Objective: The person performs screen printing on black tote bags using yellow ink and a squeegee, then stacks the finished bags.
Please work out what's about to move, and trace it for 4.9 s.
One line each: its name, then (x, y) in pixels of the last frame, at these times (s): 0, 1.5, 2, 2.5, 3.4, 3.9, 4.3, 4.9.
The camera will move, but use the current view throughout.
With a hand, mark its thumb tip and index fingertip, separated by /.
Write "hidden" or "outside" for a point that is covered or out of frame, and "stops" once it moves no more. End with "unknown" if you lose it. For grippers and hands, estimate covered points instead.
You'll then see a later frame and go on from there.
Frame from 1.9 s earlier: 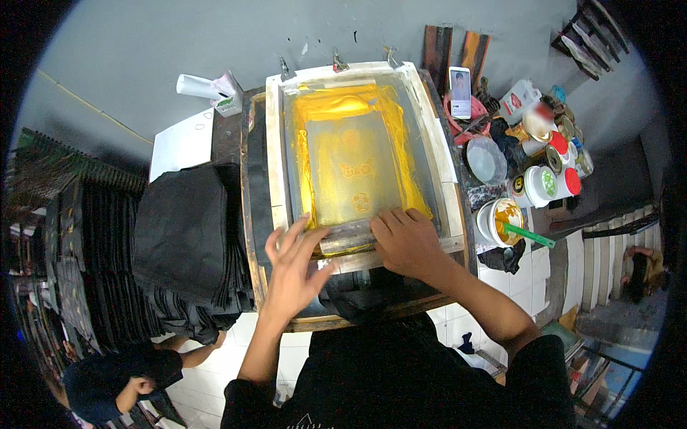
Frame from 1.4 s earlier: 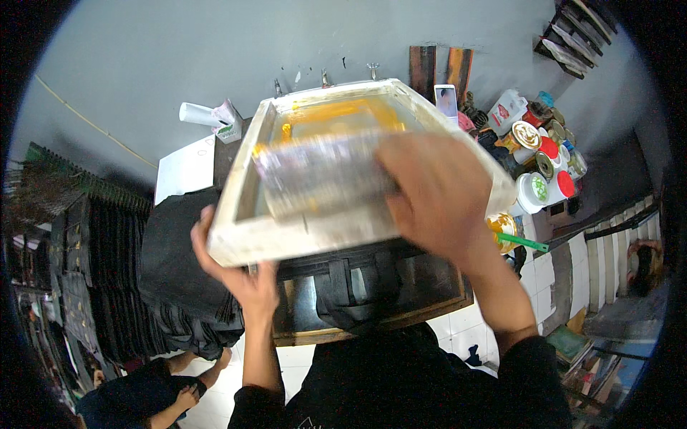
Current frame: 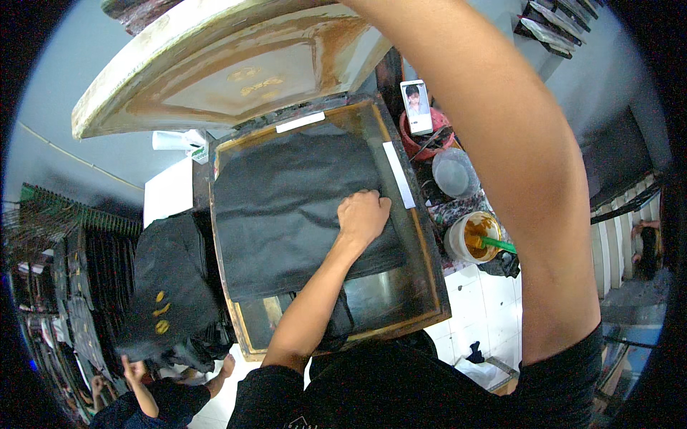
wooden screen printing frame: (242, 70) (230, 81) (233, 76) (235, 71) (240, 80) (306, 202) (309, 202) (313, 202)
squeegee: (145, 11) (129, 11) (134, 8) (140, 4) (147, 12) (299, 235) (310, 261) (288, 134)
black tote bag: (303, 214) (312, 217) (314, 215) (315, 210) (312, 207) (228, 244) stops
left hand: (383, 200)/(374, 204) (328, 132)/(315, 119) (328, 121)/(328, 115) (373, 154)/(324, 125) (374, 146)/(324, 115) (290, 310)/(304, 307) (309, 317)/(319, 309) (301, 320)/(324, 306)

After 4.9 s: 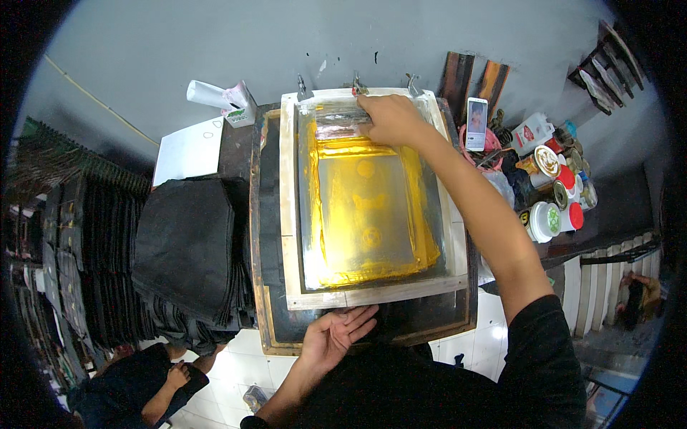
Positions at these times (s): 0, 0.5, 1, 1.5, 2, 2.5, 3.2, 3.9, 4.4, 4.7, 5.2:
wooden screen printing frame: (368, 195) (369, 195) (369, 195) (383, 195) (377, 64) (376, 37) (365, 38) (375, 42) (399, 192) (374, 199) (371, 194)
squeegee: (356, 118) (355, 168) (366, 269) (389, 263) outside outside outside outside (392, 240) (379, 244) (362, 168)
black tote bag: (272, 220) (272, 220) (272, 220) (272, 220) (368, 202) (214, 233) (188, 387) hidden hidden hidden hidden
black tote bag: (182, 245) (182, 245) (182, 245) (182, 245) (182, 245) (182, 245) (355, 199) (356, 194) (270, 222) stops
left hand: (342, 317)/(365, 304) (331, 178)/(328, 157) (344, 293)/(339, 268) (318, 304)/(230, 278) (283, 228)/(266, 231) (224, 220)/(197, 207) (426, 163)/(387, 122) (428, 153)/(387, 111) (322, 305)/(330, 296) (339, 307)/(346, 309) (338, 317)/(349, 308)
right hand: (362, 128)/(365, 108) (368, 175)/(376, 159) (388, 276)/(388, 265) (425, 272)/(423, 257) outside outside outside outside (413, 246)/(416, 229) (394, 256)/(401, 240) (375, 174)/(374, 161)

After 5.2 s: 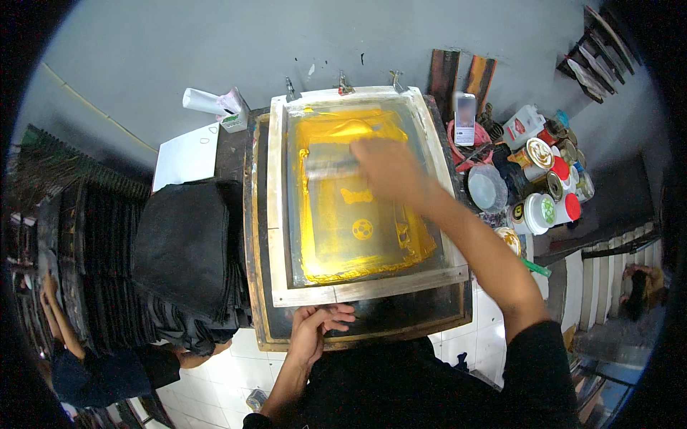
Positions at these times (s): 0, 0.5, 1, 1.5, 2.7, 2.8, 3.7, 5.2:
wooden screen printing frame: (360, 191) (358, 190) (358, 190) (358, 190) (353, 33) (345, 37) stops
squeegee: (349, 165) (347, 133) (346, 189) (365, 266) hidden hidden hidden outside
black tote bag: (263, 220) (263, 220) (263, 220) (263, 220) (186, 272) (166, 289) (60, 346) hidden
black tote bag: (180, 247) (180, 247) (180, 247) (180, 247) (180, 247) (180, 247) (167, 251) (346, 209)
left hand: (331, 312)/(342, 304) (330, 297)/(344, 287) (323, 202)/(319, 183) (324, 303)/(296, 264) (125, 304)/(112, 307) (144, 279)/(130, 276) (212, 257)/(198, 267) (404, 153)/(367, 114)
right hand: (362, 170)/(361, 158) (354, 140)/(361, 124) (362, 196)/(370, 182) (385, 275)/(379, 262) outside outside outside outside

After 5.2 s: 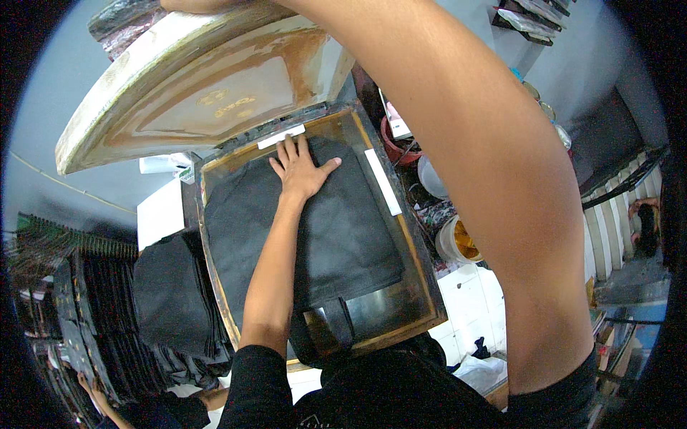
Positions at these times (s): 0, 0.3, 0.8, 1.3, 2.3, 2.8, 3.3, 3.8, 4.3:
wooden screen printing frame: (215, 91) (213, 88) (212, 89) (215, 90) (301, 213) (302, 213) (295, 217) stops
squeegee: (131, 24) (128, 21) (129, 20) (130, 20) (302, 285) (269, 149) (275, 171) (288, 248) (305, 284)
black tote bag: (303, 231) (304, 222) (304, 220) (280, 232) (212, 266) stops
left hand: (340, 164)/(297, 135) (362, 163)/(316, 135) (361, 157)/(306, 133) unknown
right hand: outside outside outside outside (323, 279)/(314, 265) (276, 147)/(275, 130) (283, 174)/(285, 157) (305, 249)/(309, 235) (322, 294)/(318, 286)

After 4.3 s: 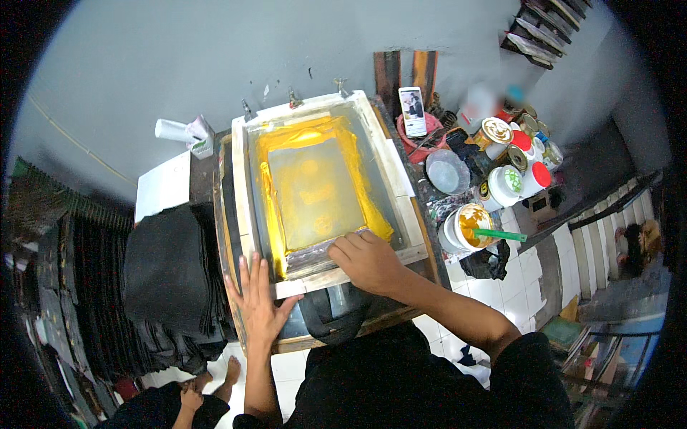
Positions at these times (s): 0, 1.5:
wooden screen printing frame: (320, 191) (278, 56)
squeegee: (325, 253) outside
black tote bag: (166, 268) (327, 207)
left hand: (298, 299)/(261, 260) (271, 195)/(251, 182)
right hand: (341, 264)/(338, 255) outside

